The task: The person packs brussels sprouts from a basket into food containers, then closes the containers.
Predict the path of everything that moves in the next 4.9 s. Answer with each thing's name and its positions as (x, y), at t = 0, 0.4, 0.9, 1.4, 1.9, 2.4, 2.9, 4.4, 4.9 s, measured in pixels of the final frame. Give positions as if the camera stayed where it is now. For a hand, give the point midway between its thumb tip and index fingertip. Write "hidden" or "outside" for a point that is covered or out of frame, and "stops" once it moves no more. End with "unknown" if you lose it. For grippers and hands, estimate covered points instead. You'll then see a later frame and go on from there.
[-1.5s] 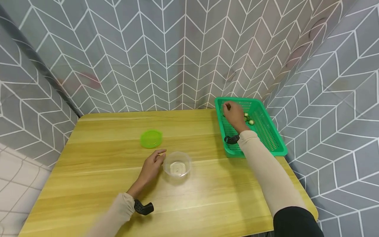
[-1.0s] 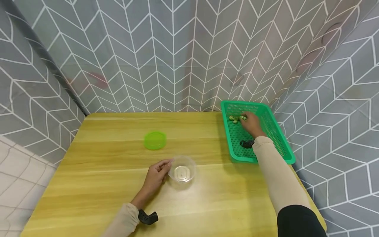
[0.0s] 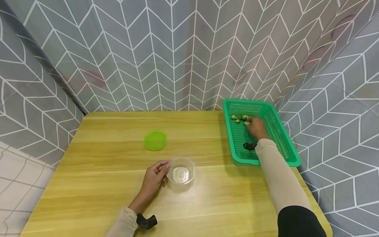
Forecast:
brussels sprout: (247, 123) (246, 123) (241, 118) (230, 120) (203, 139) (181, 161) (176, 168) (175, 173) (175, 173)
left hand: (169, 165) (167, 165) (166, 166) (167, 169) (166, 170) (167, 173) stops
right hand: (248, 123) (246, 122) (241, 117) (230, 118) (202, 139) (179, 161) (174, 170) (208, 136) (244, 118)

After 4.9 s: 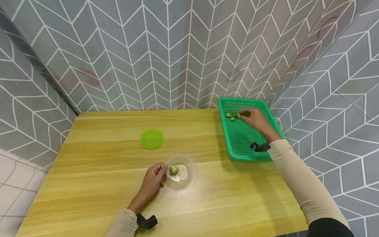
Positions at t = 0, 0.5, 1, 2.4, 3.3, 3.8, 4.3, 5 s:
brussels sprout: (247, 120) (247, 120) (247, 120) (245, 118) (224, 118) (201, 138) (182, 161) (174, 174)
right hand: (239, 115) (249, 117) (248, 121) (245, 117) (222, 118) (199, 139) (179, 164) (170, 179)

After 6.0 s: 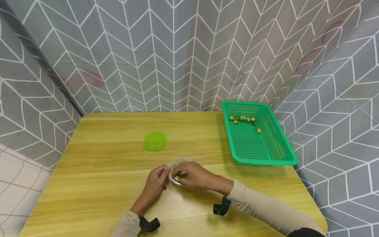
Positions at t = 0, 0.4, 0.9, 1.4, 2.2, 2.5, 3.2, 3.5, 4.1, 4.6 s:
right hand: (173, 182) (173, 181) (175, 178) (189, 162) (219, 134) (230, 129) (255, 123) (257, 125) (257, 130) (257, 131)

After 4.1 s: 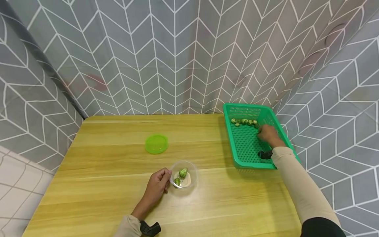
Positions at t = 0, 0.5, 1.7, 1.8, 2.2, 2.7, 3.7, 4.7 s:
brussels sprout: (259, 131) (259, 131) (238, 124) (236, 125) (226, 131) (204, 148) (179, 171) (176, 174)
right hand: (259, 133) (259, 134) (238, 125) (235, 126) (224, 132) (202, 150) (176, 174) (176, 174)

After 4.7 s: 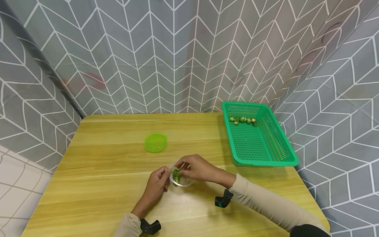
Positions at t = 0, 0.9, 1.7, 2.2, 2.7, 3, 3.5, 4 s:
right hand: (176, 172) (213, 138) (242, 120) stops

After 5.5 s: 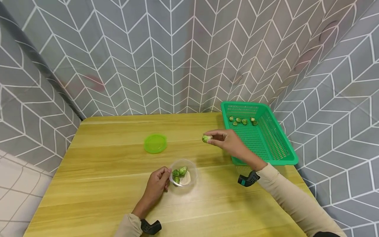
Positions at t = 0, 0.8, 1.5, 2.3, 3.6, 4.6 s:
brussels sprout: (207, 139) (184, 172) (183, 180) (185, 178) (187, 176) (187, 176)
right hand: (205, 139) (183, 175) (180, 183) (179, 183) (225, 125) (247, 119)

